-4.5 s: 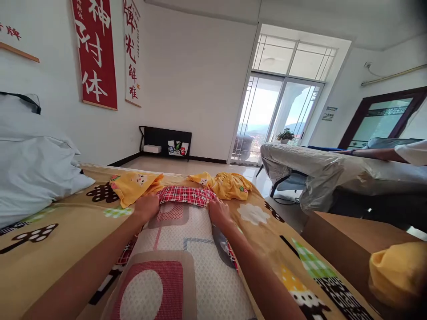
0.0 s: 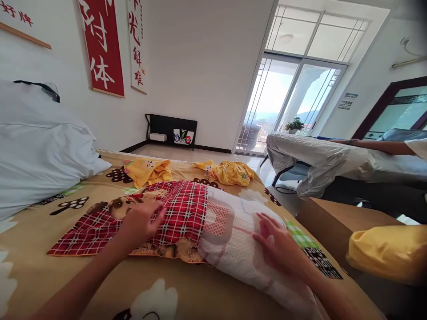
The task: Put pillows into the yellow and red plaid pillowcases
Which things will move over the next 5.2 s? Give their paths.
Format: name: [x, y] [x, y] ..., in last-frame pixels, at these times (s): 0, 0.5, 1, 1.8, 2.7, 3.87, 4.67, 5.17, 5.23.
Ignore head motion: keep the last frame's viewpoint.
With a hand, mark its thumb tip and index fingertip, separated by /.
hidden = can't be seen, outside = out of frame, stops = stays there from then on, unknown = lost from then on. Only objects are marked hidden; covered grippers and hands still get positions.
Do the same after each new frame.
white patterned pillow: [240, 236] [240, 226] [238, 235] [230, 243] [246, 245] hidden [234, 218] [221, 221] [219, 222]
red plaid pillowcase: [157, 219] [144, 221] [148, 227] [135, 234] [157, 224] [157, 220] [157, 219] [147, 227] [148, 225]
left hand: [164, 212]/[163, 213] [190, 233]/[191, 231] [205, 243]/[205, 246] [193, 203]/[189, 193] [225, 201]/[224, 201] [240, 208]/[238, 210] [187, 259]/[188, 259] [195, 273]/[198, 272] [192, 275]/[195, 276]
right hand: [256, 236]/[257, 216] [226, 232]/[215, 222] [200, 245]/[201, 251] [214, 197]/[215, 194] [222, 203]/[218, 198] unknown

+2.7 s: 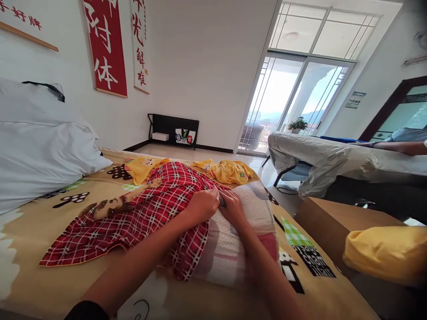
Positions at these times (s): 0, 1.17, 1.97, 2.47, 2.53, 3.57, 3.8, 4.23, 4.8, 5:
white patterned pillow: [237, 240] hidden [227, 214] [213, 216] [211, 216] [228, 229] [228, 232] [226, 226] [231, 223] [225, 223]
red plaid pillowcase: [150, 216] [149, 212] [153, 213] [142, 220] [143, 218] [144, 190] [146, 194] [150, 197] [159, 196] [157, 192]
left hand: [217, 196]/[217, 197] [230, 203]/[228, 205] [179, 251]/[181, 252] [185, 264]/[189, 263] [183, 266]/[186, 267] [179, 197]/[181, 195] [184, 190]/[180, 185] [196, 184]/[196, 190] [217, 200]/[214, 208] [196, 187]/[194, 196]

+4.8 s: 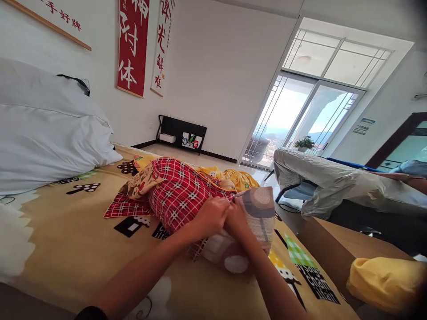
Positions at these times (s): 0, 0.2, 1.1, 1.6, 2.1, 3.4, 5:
white patterned pillow: [239, 231] [235, 231] [221, 237] [224, 225] [218, 229] [203, 239] [190, 260]
left hand: [229, 207]/[226, 214] [209, 191]/[207, 200] [188, 217]/[191, 211] [176, 226]/[176, 222] [178, 235]/[184, 239] [182, 220]/[184, 221] [215, 200]/[213, 199]
right hand: [218, 214]/[216, 203] [226, 222]/[224, 204] [236, 248]/[242, 241] [203, 224]/[195, 214] [194, 228]/[182, 216] [208, 208]/[206, 201] [188, 223]/[193, 215]

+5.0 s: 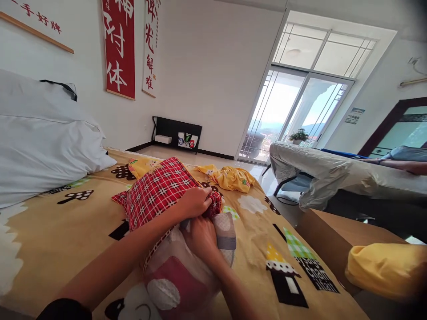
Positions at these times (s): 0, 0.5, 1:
white patterned pillow: [189, 262] [180, 286] [194, 257]
red plaid pillowcase: [160, 196] [172, 206] [165, 194]
left hand: [210, 199]/[209, 198] [227, 237]/[224, 235] [199, 203]/[200, 200]
right hand: [185, 224]/[190, 216] [185, 219]/[183, 219] [212, 234]/[216, 213]

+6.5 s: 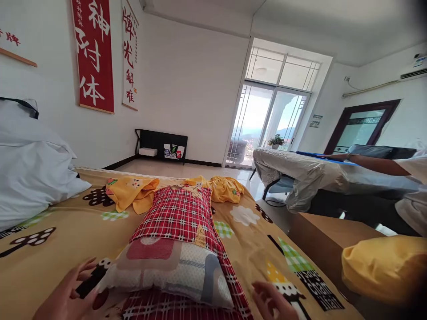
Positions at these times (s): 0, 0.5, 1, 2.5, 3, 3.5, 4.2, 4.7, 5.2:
white patterned pillow: [172, 265] [177, 249] [184, 227] [181, 222] [176, 235] hidden hidden hidden [173, 209]
red plaid pillowcase: [179, 227] [179, 227] [179, 227] [179, 268] [173, 268] [175, 256] [177, 253] [179, 256] [178, 215]

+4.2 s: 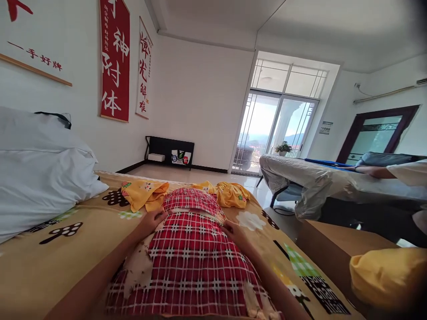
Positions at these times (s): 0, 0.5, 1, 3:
red plaid pillowcase: [190, 244] [190, 250] [191, 210] [187, 220]
right hand: [219, 228]/[225, 235] [225, 228]/[224, 237] [232, 197]/[229, 194] [206, 136]/[208, 124]

